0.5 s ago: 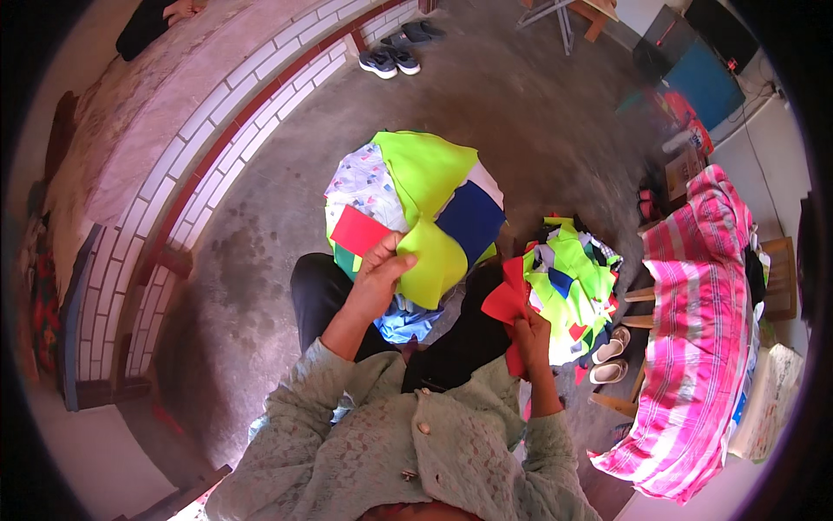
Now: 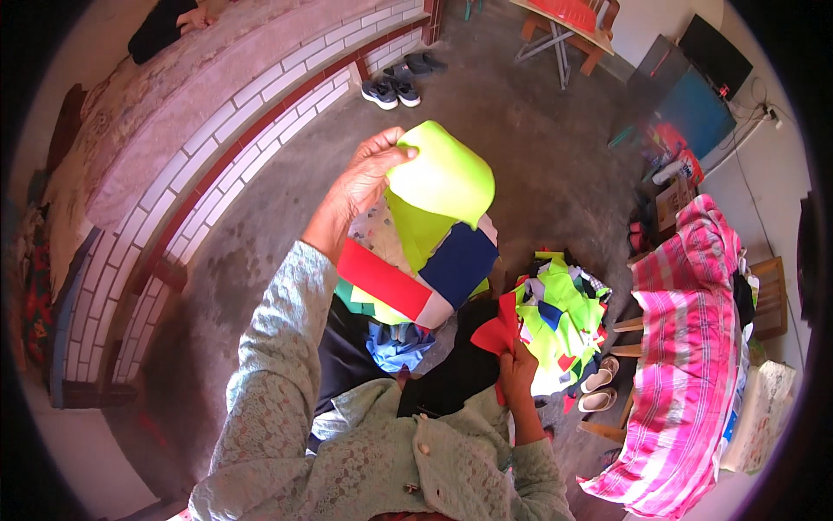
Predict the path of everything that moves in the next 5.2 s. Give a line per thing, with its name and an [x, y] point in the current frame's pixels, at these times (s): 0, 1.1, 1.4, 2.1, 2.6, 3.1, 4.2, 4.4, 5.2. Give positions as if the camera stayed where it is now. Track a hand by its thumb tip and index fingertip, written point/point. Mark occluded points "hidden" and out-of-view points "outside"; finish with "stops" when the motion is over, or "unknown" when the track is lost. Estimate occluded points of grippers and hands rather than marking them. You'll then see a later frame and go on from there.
neon yellow fabric piece: [442, 175] [418, 201] [411, 195] stops
short red rectangular fabric strip: [493, 336] [490, 340] [501, 335] [482, 348] [438, 337] [429, 253] [443, 213] stops
long tapered red fabric piece: [509, 310] [507, 311] [510, 312] [501, 318] [498, 321] [500, 319] [499, 317] [499, 318] [501, 355]
left hand: [415, 150]/[415, 150] [387, 194]/[386, 178] [450, 309]/[454, 297] [471, 351]/[467, 342] [426, 325]/[437, 318] [421, 230]/[427, 211] [422, 204]/[430, 189] [427, 260]/[434, 252] [466, 348]/[484, 321]
right hand: [507, 354]/[509, 353] [505, 354]/[506, 354] [510, 350]/[507, 338] [484, 364]/[494, 352] [485, 347]/[503, 331] [482, 353]/[490, 341] [486, 348]/[491, 340] [491, 347]/[495, 340] [530, 333]/[513, 314]

